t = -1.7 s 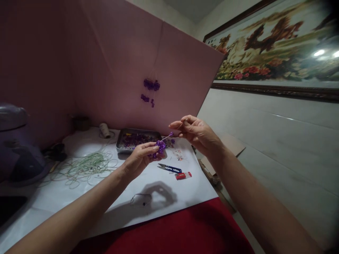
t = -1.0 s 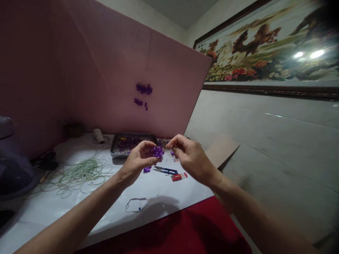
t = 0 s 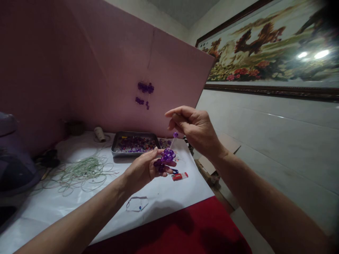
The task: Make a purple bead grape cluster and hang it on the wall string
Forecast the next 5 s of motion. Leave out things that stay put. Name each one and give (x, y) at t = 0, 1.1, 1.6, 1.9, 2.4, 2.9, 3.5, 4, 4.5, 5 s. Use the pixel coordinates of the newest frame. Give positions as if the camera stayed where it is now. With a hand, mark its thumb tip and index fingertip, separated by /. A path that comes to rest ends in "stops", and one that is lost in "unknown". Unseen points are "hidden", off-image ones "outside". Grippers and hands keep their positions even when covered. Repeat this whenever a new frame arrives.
purple bead grape cluster: (167, 157) (163, 154) (166, 159) (168, 158) (169, 156) (173, 153) (168, 160) stops
left hand: (160, 148)/(169, 153) (162, 157)/(161, 146) (164, 162)/(165, 150) (166, 155)/(170, 152) (165, 153)/(171, 153) (164, 160)/(171, 155) (167, 156)/(169, 155) (166, 162)/(168, 152) (163, 158)/(164, 149) (166, 159)/(166, 150)
right hand: (171, 116)/(166, 118) (179, 139)/(170, 143) (178, 148)/(171, 156) (180, 147)/(171, 157) (177, 149)/(168, 150) (177, 146)/(171, 146) (176, 151)/(167, 151) (178, 135)/(166, 135) (188, 148)/(181, 155) (172, 133)/(183, 149)

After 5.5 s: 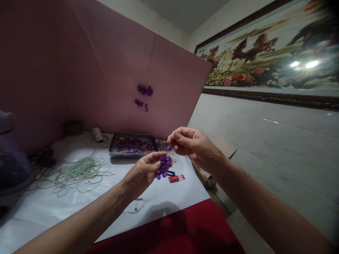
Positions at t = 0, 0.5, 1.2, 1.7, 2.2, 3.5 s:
purple bead grape cluster: (165, 164) (163, 165) (164, 161) (165, 161) (166, 160) (160, 144)
left hand: (164, 162)/(166, 154) (160, 152)/(169, 154) (165, 163)/(167, 152) (168, 168)/(165, 153) (170, 163)/(169, 157) (151, 152)/(155, 159)
right hand: (171, 133)/(174, 141) (173, 126)/(176, 134) (174, 123)/(177, 131) (174, 133)/(176, 142) (169, 135)/(174, 144) (165, 113)/(167, 116)

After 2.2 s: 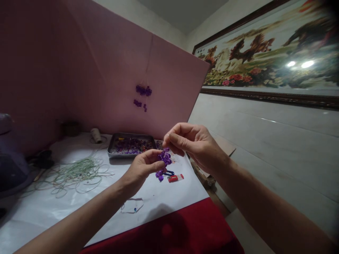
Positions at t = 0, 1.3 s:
purple bead grape cluster: (164, 159) (159, 144)
left hand: (168, 162)/(168, 156) (150, 152)/(154, 158)
right hand: (166, 135)/(172, 143) (163, 112)/(165, 116)

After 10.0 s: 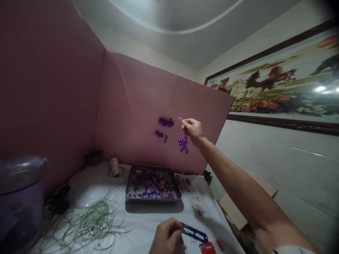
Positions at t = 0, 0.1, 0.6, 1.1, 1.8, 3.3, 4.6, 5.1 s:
purple bead grape cluster: (183, 143) (182, 161) (180, 216) (181, 222) (184, 225) (180, 229) (183, 135) (178, 121)
left hand: (183, 232)/(181, 232) (179, 214)/(178, 216) (173, 186)/(169, 181) (172, 188)/(170, 191) (172, 193)/(170, 199) (176, 190)/(172, 198) (175, 228)/(176, 225) (172, 233)/(176, 228)
right hand: (180, 121)/(183, 124) (178, 136)/(181, 139) (174, 185)/(175, 189) (176, 191)/(178, 196) (175, 194)/(176, 197) (178, 202)/(180, 204) (185, 116)/(185, 116) (182, 105)/(180, 104)

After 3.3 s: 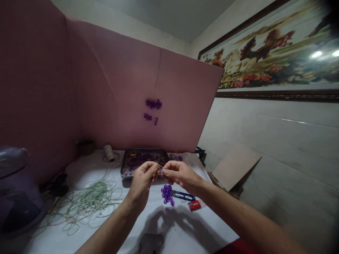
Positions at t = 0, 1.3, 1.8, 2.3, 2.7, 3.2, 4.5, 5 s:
purple bead grape cluster: (167, 193) (171, 115) (166, 102) (159, 107) (157, 111) (153, 113) stops
left hand: (160, 163)/(158, 170) (166, 194)/(167, 191) (164, 198)/(168, 194) (164, 197)/(168, 195) (164, 195)/(168, 195) (164, 194)/(168, 196) (163, 151)/(161, 153) (159, 115)/(152, 114)
right hand: (162, 172)/(165, 174) (171, 95)/(170, 95) (167, 83)/(165, 82) (161, 90)/(158, 90) (160, 97)/(157, 96) (169, 121)/(168, 124) (165, 213)/(164, 220) (155, 211)/(159, 217)

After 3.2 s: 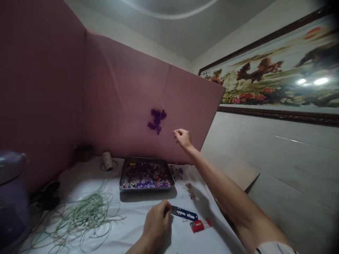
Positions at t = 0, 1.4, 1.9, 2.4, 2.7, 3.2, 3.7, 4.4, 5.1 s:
purple bead grape cluster: (157, 122) (157, 122) (157, 122) (159, 121) (164, 120) (160, 119) (159, 121) stops
left hand: (167, 212)/(172, 214) (168, 163)/(165, 165) (164, 125)/(157, 123) (163, 124)/(162, 123) (166, 123)/(165, 122) (162, 122)/(161, 117) (161, 124)/(159, 119) (160, 129)/(157, 124) (159, 147)/(157, 144)
right hand: (175, 131)/(173, 134) (169, 236)/(168, 245) (156, 232)/(160, 239) unknown

